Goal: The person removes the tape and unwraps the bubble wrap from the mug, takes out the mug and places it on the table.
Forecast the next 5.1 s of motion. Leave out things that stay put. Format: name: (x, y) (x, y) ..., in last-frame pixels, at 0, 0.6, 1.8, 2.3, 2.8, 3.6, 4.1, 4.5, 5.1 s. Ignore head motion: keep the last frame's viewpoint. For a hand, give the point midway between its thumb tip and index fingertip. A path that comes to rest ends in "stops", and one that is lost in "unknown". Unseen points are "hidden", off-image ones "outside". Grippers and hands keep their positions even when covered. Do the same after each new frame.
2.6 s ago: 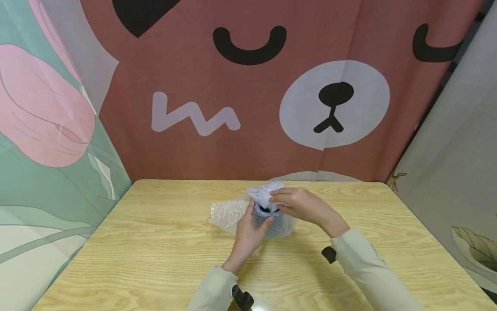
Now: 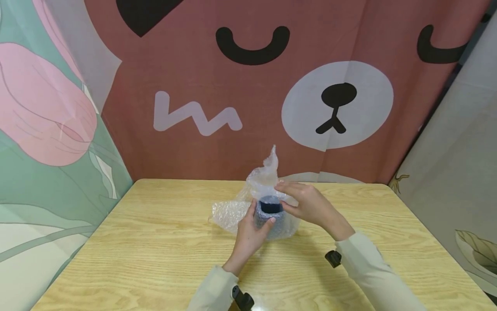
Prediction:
bubble wrap sheet: (262, 206) (262, 206) (263, 205) (266, 204) (270, 203) (274, 201) (277, 201) stops
right hand: (280, 196) (283, 202) (289, 195) (297, 187) (311, 182) (325, 186) (334, 195) (334, 196) (334, 204)

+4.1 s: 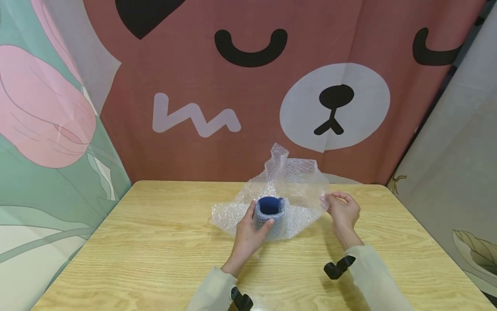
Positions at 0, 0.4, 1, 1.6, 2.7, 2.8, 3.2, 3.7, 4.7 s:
right hand: (332, 195) (332, 196) (333, 205) (332, 214) (334, 212) (335, 210) (332, 197) (306, 194) (288, 201)

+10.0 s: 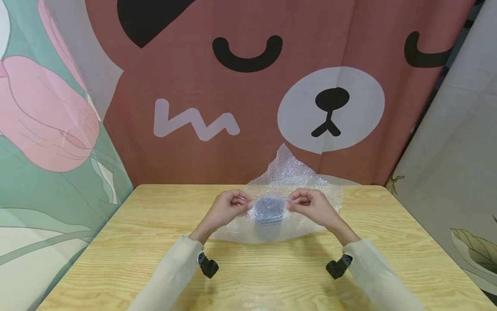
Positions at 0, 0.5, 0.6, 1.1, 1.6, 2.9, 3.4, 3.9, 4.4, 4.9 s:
bubble wrap sheet: (279, 206) (279, 206) (279, 206) (279, 206) (280, 208) (279, 215) (278, 220) (278, 223) stops
left hand: (253, 205) (253, 205) (253, 206) (253, 212) (256, 224) (258, 264) (261, 280) (261, 291) (260, 294) (260, 297)
right hand: (290, 205) (293, 207) (294, 207) (297, 211) (301, 223) (313, 266) (320, 277) (324, 286) (308, 287) (307, 282)

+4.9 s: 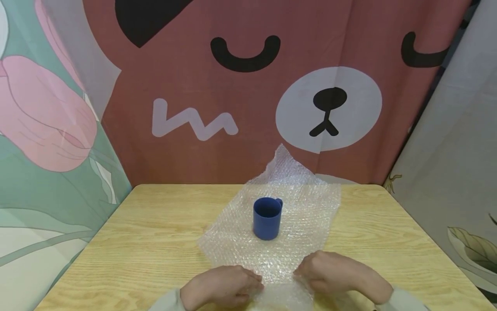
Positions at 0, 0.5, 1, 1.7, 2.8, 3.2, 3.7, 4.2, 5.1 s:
left hand: (258, 296) (249, 266) (242, 249) (247, 261) unknown
right hand: (305, 281) (292, 232) (287, 199) (284, 192) (278, 199) (278, 201) (280, 204) (281, 205) (284, 206)

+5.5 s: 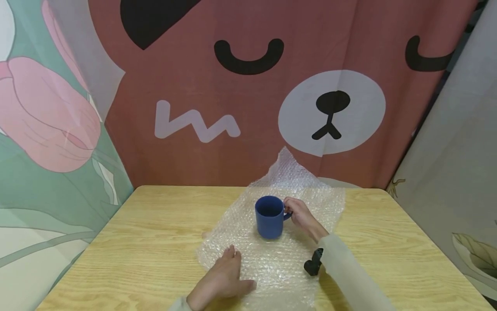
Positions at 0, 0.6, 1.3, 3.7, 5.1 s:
blue mug: (269, 217) (276, 213) (291, 207) (360, 205) (356, 204)
bubble wrap sheet: (276, 231) (272, 233) (267, 234) (265, 237) (269, 238)
left hand: (248, 269) (243, 269) (234, 270) (204, 256) (218, 263)
right hand: (288, 207) (296, 205) (314, 201) (387, 203) (379, 200)

